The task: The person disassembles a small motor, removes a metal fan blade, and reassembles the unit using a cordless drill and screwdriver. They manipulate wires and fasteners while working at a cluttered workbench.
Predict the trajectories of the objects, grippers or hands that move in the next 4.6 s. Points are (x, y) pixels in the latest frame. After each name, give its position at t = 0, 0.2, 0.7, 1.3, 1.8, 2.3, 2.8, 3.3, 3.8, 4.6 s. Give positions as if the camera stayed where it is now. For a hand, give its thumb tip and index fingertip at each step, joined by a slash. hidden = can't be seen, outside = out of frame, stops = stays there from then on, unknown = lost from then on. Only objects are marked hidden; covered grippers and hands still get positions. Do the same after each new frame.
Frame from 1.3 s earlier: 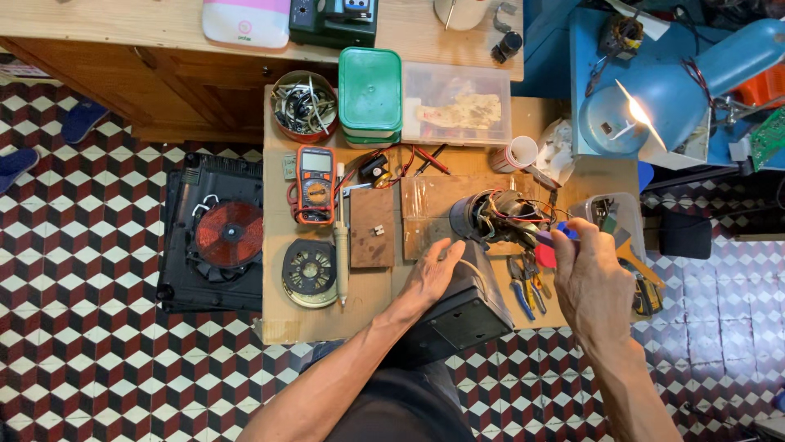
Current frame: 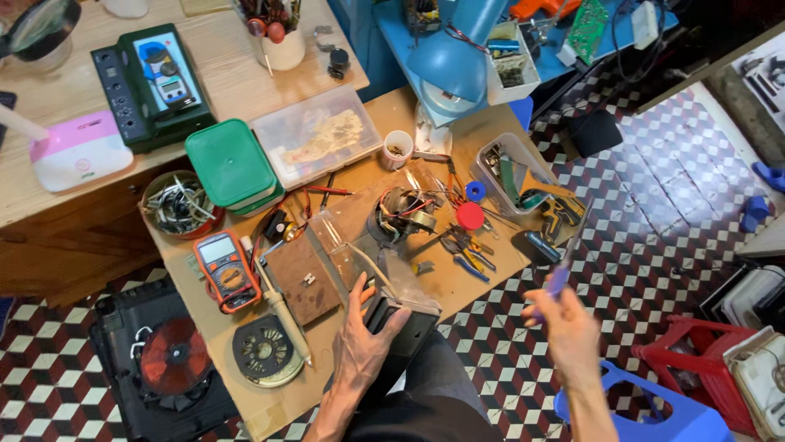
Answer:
fan motor unit with stand and black base: (390, 282) (407, 272) (423, 264) (427, 268) (413, 266) (397, 282) (397, 284) (394, 283) (398, 270) (409, 271)
purple-handled screwdriver: (559, 275) (482, 259) (463, 201) stops
yellow and black cordless drill: (549, 226) (549, 226) (549, 226) (608, 208) (683, 205) (532, 174) (472, 150) (458, 144) (536, 147) (535, 150)
left hand: (407, 313)/(359, 271) (414, 310)/(362, 277) (412, 317)/(361, 303) (418, 311)/(365, 296) (400, 261)/(337, 235) (436, 221)/(387, 197) (433, 220)/(369, 202) (430, 218)/(369, 202) (438, 217)/(380, 195) (437, 220)/(380, 210)
right hand: (542, 292)/(537, 280) (483, 283)/(480, 273) (548, 227)/(557, 231) (564, 229)/(570, 226) (627, 231)/(636, 218) (528, 235)/(526, 219) (497, 219)/(496, 210) (497, 214)/(495, 200) (543, 193)/(539, 188) (521, 183)/(518, 190)

